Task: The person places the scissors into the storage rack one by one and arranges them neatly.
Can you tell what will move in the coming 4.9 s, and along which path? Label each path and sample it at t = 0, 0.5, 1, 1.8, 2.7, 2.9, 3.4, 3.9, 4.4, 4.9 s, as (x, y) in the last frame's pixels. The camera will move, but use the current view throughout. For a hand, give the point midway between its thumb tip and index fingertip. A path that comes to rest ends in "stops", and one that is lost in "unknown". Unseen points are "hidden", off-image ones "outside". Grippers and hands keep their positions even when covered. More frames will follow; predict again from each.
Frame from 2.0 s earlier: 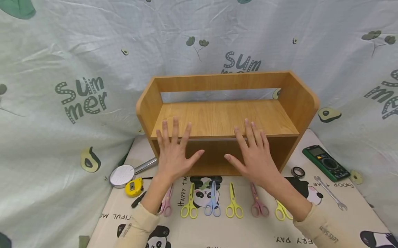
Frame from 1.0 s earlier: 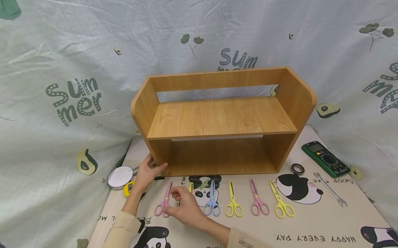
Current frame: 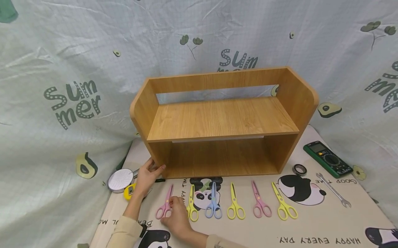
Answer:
pink scissors: (167, 203) (167, 203) (168, 204) (168, 202) (172, 162) (172, 143) (165, 126) (162, 126) (161, 127) (158, 127)
right hand: (163, 211) (165, 212) (165, 211) (166, 209) (170, 169) (170, 151) (162, 133) (159, 133) stops

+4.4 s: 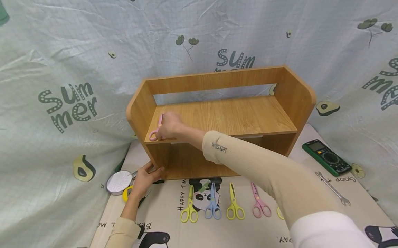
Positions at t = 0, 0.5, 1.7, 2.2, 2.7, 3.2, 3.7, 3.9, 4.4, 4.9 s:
right hand: (158, 134) (155, 134) (160, 133) (168, 157) (181, 196) (189, 205) (187, 215) (188, 215) (189, 214) (191, 214)

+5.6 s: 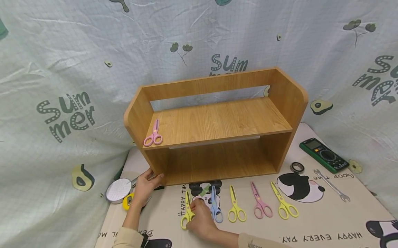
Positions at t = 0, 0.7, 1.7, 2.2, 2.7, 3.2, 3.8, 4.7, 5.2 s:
yellow scissors: (188, 211) (186, 218) (186, 176) (181, 142) (176, 130) stops
right hand: (188, 218) (186, 226) (187, 183) (180, 150) (173, 136) (171, 133) (173, 136) (173, 138) (173, 139)

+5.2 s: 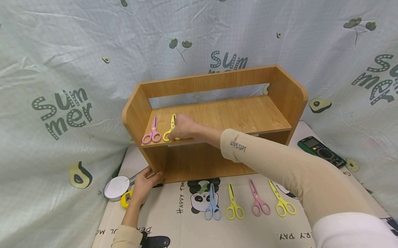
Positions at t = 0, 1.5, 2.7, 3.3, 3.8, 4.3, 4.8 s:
right hand: (172, 137) (207, 195) (212, 210) (212, 210) (213, 210) (212, 209) (211, 207)

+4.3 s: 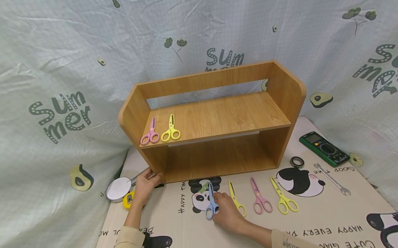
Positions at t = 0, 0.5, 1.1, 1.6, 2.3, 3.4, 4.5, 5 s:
blue scissors: (212, 203) (212, 202) (212, 200) (215, 191) (211, 162) (192, 125) stops
right hand: (212, 208) (211, 206) (214, 204) (216, 196) (214, 168) (192, 127) stops

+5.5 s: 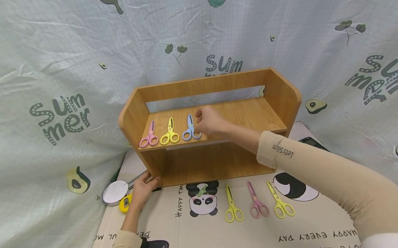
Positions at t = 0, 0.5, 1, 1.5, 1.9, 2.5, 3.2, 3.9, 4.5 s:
right hand: (195, 124) (218, 153) (233, 191) (230, 205) (230, 210) (230, 212) stops

